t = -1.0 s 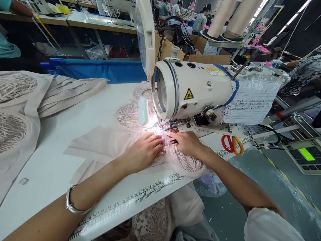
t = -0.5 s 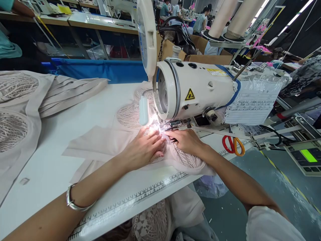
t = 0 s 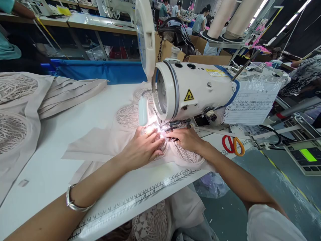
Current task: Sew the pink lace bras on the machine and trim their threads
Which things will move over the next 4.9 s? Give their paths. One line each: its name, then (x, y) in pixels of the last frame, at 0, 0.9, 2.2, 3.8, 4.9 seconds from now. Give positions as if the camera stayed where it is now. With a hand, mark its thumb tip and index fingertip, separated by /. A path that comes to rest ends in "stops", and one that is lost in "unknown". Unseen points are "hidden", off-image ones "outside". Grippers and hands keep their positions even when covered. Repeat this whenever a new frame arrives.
pink lace bra: (129, 114) (129, 114) (114, 109) (139, 201) outside
pink lace bra: (168, 149) (168, 147) (166, 139) stops
black thread snips: (174, 139) (182, 146) (170, 177) (167, 212) (204, 200)
left hand: (163, 150)/(164, 140) (164, 150)/(164, 142) (103, 87)/(108, 95) outside/(144, 221) (145, 236)/(133, 240)
right hand: (175, 137)/(164, 136) (183, 139)/(169, 141) (162, 166)/(161, 168) (164, 214)/(154, 221) (200, 209)/(201, 206)

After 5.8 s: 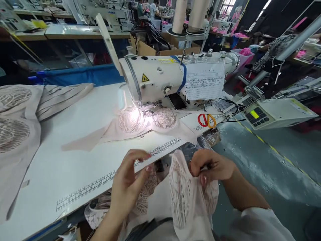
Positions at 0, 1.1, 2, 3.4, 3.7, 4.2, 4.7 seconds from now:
pink lace bra: (173, 194) (158, 190) (151, 183) (166, 181) (168, 180) (170, 182) (167, 181)
black thread snips: (207, 167) (181, 175) (190, 156) (189, 157) (190, 156) (184, 158) (178, 160)
left hand: (151, 164)/(151, 162) (153, 176)/(151, 177) (138, 172)/(135, 172) (168, 168)/(166, 177) (169, 169)/(165, 178) (174, 165)/(174, 170) (174, 164)/(174, 170)
right hand: (199, 185)/(199, 184) (172, 179)/(174, 182) (176, 157)/(185, 159) (178, 162)/(180, 163) (177, 161)/(185, 161) (172, 163)/(176, 162) (171, 161)/(170, 160)

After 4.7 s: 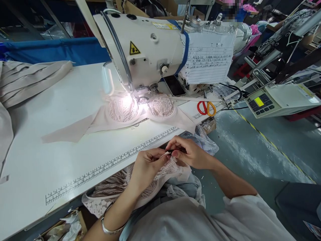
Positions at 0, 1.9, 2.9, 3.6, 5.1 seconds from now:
pink lace bra: (165, 173) (150, 181) (155, 180) stops
black thread snips: (177, 151) (159, 163) hidden (154, 109) (153, 109)
left hand: (172, 155)/(171, 160) (129, 186)/(143, 177) (135, 119)/(138, 115) (129, 117)/(138, 112) (141, 118)/(140, 110)
right hand: (169, 152)/(168, 151) (160, 161)/(160, 162) (155, 99)/(156, 99) (157, 104)/(144, 107) (156, 107)/(143, 107)

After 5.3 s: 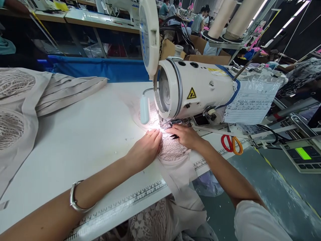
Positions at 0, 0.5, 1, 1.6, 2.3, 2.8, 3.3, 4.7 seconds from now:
black thread snips: (175, 137) (174, 137) (173, 138) (169, 132) (169, 130) (171, 132) (174, 129) (172, 134)
left hand: (160, 143)/(164, 136) (153, 138)/(161, 133) (151, 136)/(160, 131) (165, 148)/(168, 148) (175, 152)/(174, 143) (171, 152)/(176, 148) (173, 155)/(181, 148) (174, 155)/(171, 142)
right hand: (179, 134)/(166, 132) (176, 135)/(165, 132) (177, 135)/(165, 132) (166, 135)/(169, 131) (174, 131)/(169, 130) (168, 136)/(171, 133) (174, 132)/(173, 133) (176, 132)/(169, 131)

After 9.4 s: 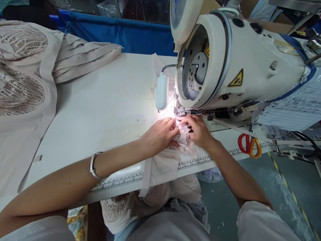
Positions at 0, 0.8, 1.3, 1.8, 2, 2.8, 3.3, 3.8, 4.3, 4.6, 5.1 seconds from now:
pink lace bra: (177, 131) (178, 129) (176, 127) (177, 127) (177, 127) (175, 126) (174, 124) (172, 123) (173, 123) (173, 123) (171, 119)
black thread snips: (190, 129) (191, 128) (192, 128) (188, 133) (189, 131) (188, 134) (186, 134) (185, 135) (186, 133) (190, 135) (192, 134)
left hand: (177, 144)/(175, 132) (177, 144)/(175, 132) (175, 142)/(176, 131) (174, 141)/(177, 129) (175, 141)/(176, 129) (173, 139)/(177, 130) (175, 137)/(172, 128) (169, 129)/(169, 132) (170, 133)/(177, 130) stops

